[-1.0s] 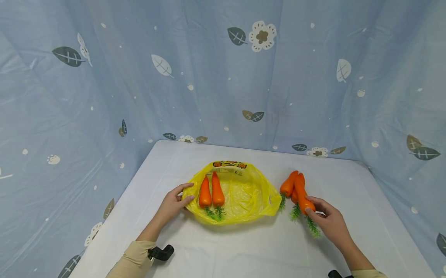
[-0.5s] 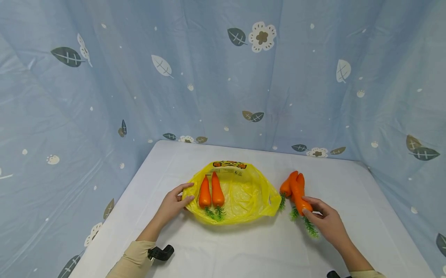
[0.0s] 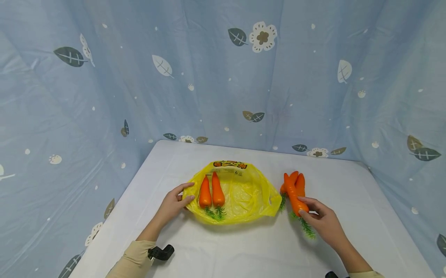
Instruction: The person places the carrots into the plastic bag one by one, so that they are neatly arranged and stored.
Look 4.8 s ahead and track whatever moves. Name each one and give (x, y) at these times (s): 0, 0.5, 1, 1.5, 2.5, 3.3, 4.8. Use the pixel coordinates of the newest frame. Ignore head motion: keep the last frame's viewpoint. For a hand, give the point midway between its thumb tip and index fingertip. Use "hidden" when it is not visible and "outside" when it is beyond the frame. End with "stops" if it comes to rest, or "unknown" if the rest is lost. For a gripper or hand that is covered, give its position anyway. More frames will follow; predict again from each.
orange carrot with green top: (296, 199) (291, 199) (286, 199) (276, 198) (261, 194) (251, 193) (238, 187)
right hand: (298, 206) (293, 207) (289, 208) (281, 207) (265, 203) (253, 201) (236, 190)

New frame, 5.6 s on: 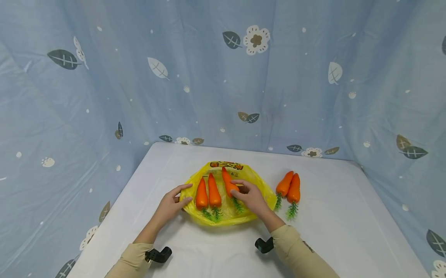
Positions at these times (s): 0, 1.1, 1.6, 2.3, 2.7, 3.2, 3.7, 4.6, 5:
orange carrot with green top: (229, 186) (224, 193) stops
right hand: (228, 188) (221, 198) (220, 200) (222, 198) (226, 196) (232, 196) (238, 194) (251, 193) (256, 193)

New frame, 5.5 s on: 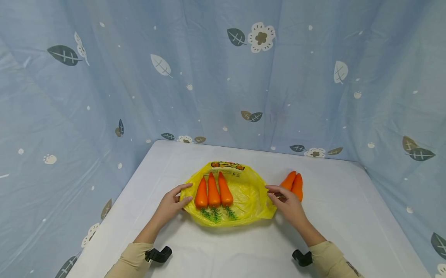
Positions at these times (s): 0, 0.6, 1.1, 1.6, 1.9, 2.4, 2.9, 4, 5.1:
orange carrot with green top: (298, 189) (298, 189) (298, 189) (298, 189) (298, 189) (296, 190) (299, 191) (309, 196) (304, 194)
right hand: (266, 193) (275, 192) (285, 193) (295, 192) (297, 191) (296, 193) (297, 196) (307, 200) (304, 197)

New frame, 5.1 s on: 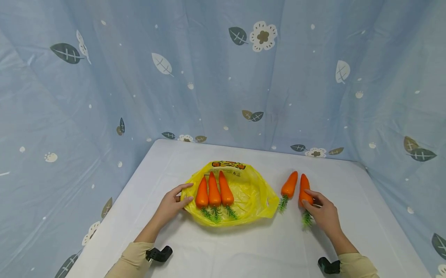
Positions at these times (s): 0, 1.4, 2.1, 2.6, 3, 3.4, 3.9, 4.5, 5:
orange carrot with green top: (305, 193) (291, 192) (286, 191) (281, 191) (275, 195) (268, 196) (258, 194) (250, 192) (244, 190)
right hand: (305, 197) (292, 198) (287, 199) (284, 200) (280, 204) (273, 204) (260, 201) (250, 196) (243, 193)

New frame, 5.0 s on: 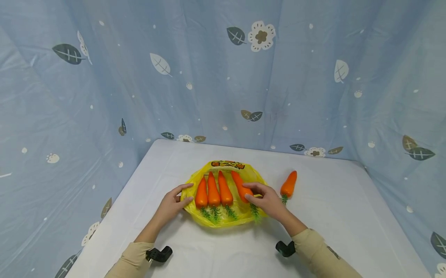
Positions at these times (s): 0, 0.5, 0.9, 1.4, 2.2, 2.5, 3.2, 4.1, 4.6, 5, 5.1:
right hand: (242, 193) (237, 187) (234, 189) (233, 194) (232, 197) (232, 196) (232, 193) (231, 194) (235, 194) (239, 195) (241, 195)

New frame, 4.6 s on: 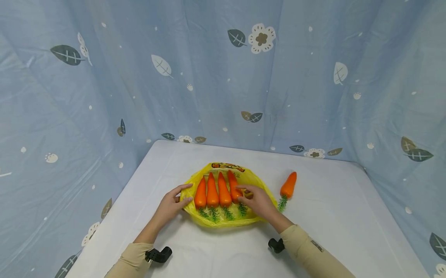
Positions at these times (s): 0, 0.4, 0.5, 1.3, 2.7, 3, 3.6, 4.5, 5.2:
right hand: (235, 195) (239, 195) (241, 196) (251, 195) (271, 190) (276, 189) (286, 190) (287, 187) (289, 192)

